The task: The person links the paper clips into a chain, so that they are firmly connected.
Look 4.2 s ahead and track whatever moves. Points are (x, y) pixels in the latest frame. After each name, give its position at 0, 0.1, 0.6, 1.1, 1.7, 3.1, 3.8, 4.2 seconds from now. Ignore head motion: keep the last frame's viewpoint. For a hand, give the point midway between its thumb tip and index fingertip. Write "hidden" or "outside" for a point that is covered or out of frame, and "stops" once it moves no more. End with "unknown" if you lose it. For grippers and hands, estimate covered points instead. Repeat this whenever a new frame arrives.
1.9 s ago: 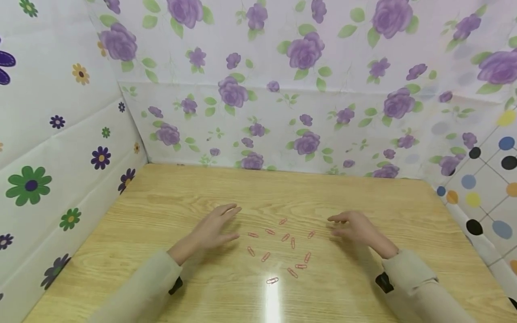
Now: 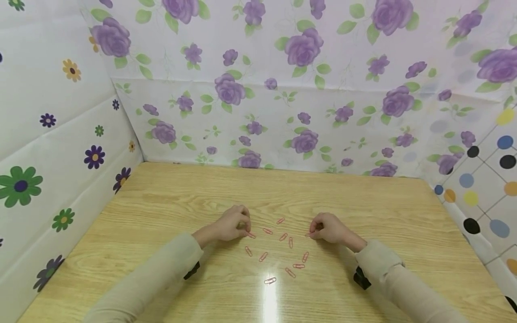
pink paper clip: (251, 235) (252, 235) (251, 232) (250, 227) (249, 226) (269, 219) (286, 222) (288, 222)
pink paper clip: (309, 234) (310, 234) (311, 230) (315, 232) (317, 229) (304, 223) (296, 223) (294, 223)
left hand: (246, 232) (247, 232) (245, 229) (245, 225) (244, 224) (264, 218) (279, 220) (281, 221)
right hand: (306, 232) (307, 231) (306, 228) (310, 229) (310, 233) (300, 221) (294, 222) (293, 222)

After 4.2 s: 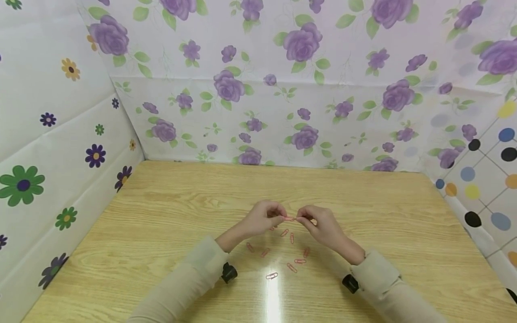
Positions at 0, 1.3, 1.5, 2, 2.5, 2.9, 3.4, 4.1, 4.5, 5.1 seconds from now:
pink paper clip: (294, 219) (292, 217) (293, 217) (291, 218) (288, 218) (282, 217) stops
pink paper clip: (306, 252) (306, 252) (306, 252) (306, 252) (306, 252) (306, 252) (306, 252) (305, 253) (304, 253) (306, 234)
left hand: (282, 217) (283, 217) (284, 215) (284, 219) (280, 218) (277, 219) stops
right hand: (293, 218) (293, 218) (293, 219) (292, 220) (297, 224) (302, 232) (305, 246) (304, 249) (304, 249) (305, 236)

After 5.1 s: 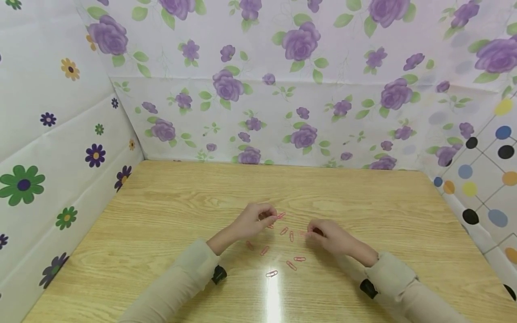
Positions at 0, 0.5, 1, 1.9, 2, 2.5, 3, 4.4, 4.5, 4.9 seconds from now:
pink paper clip: hidden hidden (277, 223) hidden hidden hidden hidden (281, 233) stops
pink paper clip: (305, 232) (302, 231) (299, 224) (293, 220) (293, 220) (294, 220) (296, 221) (292, 222) stops
right hand: (304, 234) (301, 231) (301, 226) (293, 221) (293, 221) (294, 221) (297, 222) (291, 222) stops

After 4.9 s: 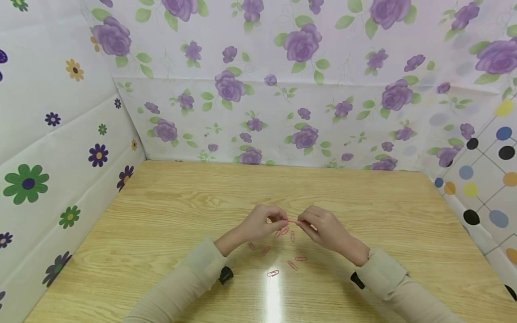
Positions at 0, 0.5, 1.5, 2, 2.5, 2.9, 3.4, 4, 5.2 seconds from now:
pink paper clip: (301, 258) (301, 258) (301, 258) (301, 259) (300, 263) (299, 262) (299, 257) (304, 237) (295, 217)
right hand: (293, 222) (296, 228) (300, 255) (300, 256) (300, 258) (298, 259) (298, 255) (303, 237) (297, 219)

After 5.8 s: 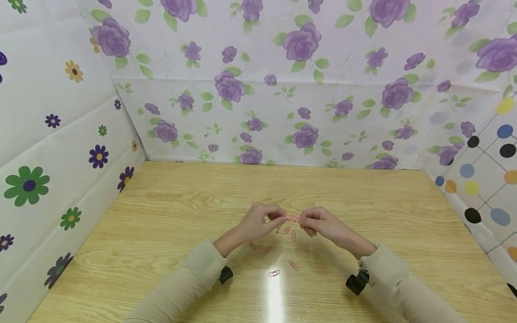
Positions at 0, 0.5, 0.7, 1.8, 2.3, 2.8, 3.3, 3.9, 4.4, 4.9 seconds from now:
pink paper clip: (295, 219) (295, 219) (298, 221) (293, 225) (287, 223) (279, 216) (274, 213) (268, 210) stops
left hand: (282, 218) (281, 218) (280, 220) (284, 225) (280, 223) (272, 218) (267, 212) (263, 210) stops
right hand: (297, 222) (299, 222) (301, 224) (294, 227) (295, 222) (292, 217) (287, 209) (282, 210) stops

